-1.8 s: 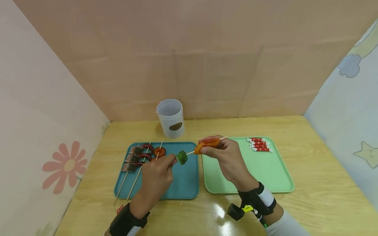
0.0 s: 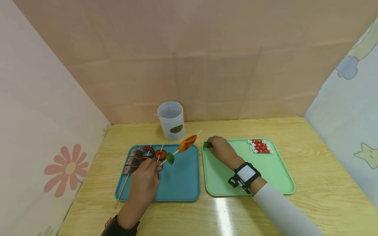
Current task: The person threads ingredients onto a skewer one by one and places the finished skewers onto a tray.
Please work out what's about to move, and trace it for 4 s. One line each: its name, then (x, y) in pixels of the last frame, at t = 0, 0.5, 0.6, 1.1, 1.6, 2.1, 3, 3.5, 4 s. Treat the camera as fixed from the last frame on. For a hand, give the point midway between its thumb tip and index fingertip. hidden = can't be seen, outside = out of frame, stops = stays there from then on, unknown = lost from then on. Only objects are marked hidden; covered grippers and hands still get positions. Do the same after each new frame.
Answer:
wooden skewer with a green vegetable piece: (174, 154) (177, 157) (178, 157) (182, 159) (183, 160) (183, 162) (168, 168) (165, 170) (165, 171)
orange toy chicken wing: (187, 144) (191, 147) (193, 147) (196, 148) (198, 148) (196, 149) (173, 155) (170, 158) (171, 159)
green toy broccoli piece: (208, 145) (210, 133) (209, 132) (208, 134) (209, 133) (204, 135) (178, 144) (174, 148) (175, 149)
left hand: (160, 167) (163, 170) (163, 170) (168, 172) (169, 175) (170, 177) (164, 188) (160, 193) (162, 186)
right hand: (210, 148) (212, 136) (213, 135) (212, 138) (212, 137) (210, 138) (202, 161) (200, 166) unknown

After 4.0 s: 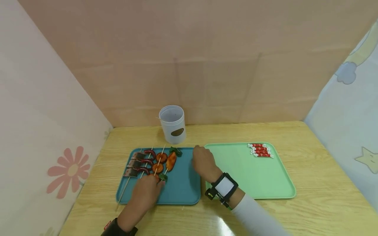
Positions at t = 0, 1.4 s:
left hand: (163, 188) (171, 121)

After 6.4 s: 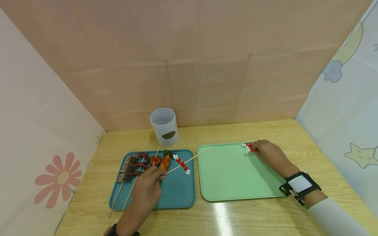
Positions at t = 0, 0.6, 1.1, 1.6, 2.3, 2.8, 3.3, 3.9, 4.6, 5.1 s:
thin wooden skewer: (184, 164) (195, 165) (194, 166) (192, 166) (194, 163) (201, 163) (199, 163) (176, 165) (174, 166) (190, 167)
red and white mushroom roll: (182, 164) (192, 166) (191, 167) (189, 167) (192, 163) (199, 163) (197, 163) (176, 165) (174, 166) (187, 169)
red and white mushroom roll: (253, 149) (228, 147) (225, 150) (223, 150) (226, 144) (215, 156) (208, 156) (185, 158) (183, 159) (198, 163)
red and white mushroom roll: (251, 147) (251, 147) (251, 147) (251, 147) (251, 147) (251, 147) (251, 147) (252, 147) (252, 145) (223, 149)
left hand: (166, 177) (174, 177) (173, 179) (171, 178) (174, 175) (180, 174) (178, 175) (160, 178) (159, 180) (169, 181)
right hand: (258, 153) (232, 151) (228, 155) (226, 155) (229, 150) (218, 159) (209, 162) (255, 152) (255, 148) (226, 152)

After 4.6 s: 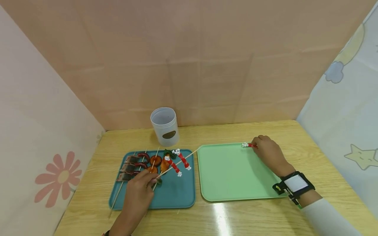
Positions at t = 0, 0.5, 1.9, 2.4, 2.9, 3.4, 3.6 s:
thin wooden skewer: (174, 166) (190, 167) (191, 167) (195, 167) (179, 169) (173, 172) (174, 173)
red and white mushroom roll: (174, 166) (187, 169) (187, 169) (192, 168) (178, 169) (171, 174) (171, 175)
red and white mushroom roll: (183, 159) (198, 164) (198, 164) (203, 163) (187, 164) (181, 168) (181, 168)
red and white mushroom roll: (252, 146) (223, 150) (215, 155) (208, 160) (193, 161) (186, 165) (186, 165)
left hand: (159, 180) (168, 181) (168, 179) (172, 180) (159, 183) (153, 189) (154, 188)
right hand: (256, 149) (227, 153) (217, 158) (209, 164) (242, 152) (252, 148) (251, 147)

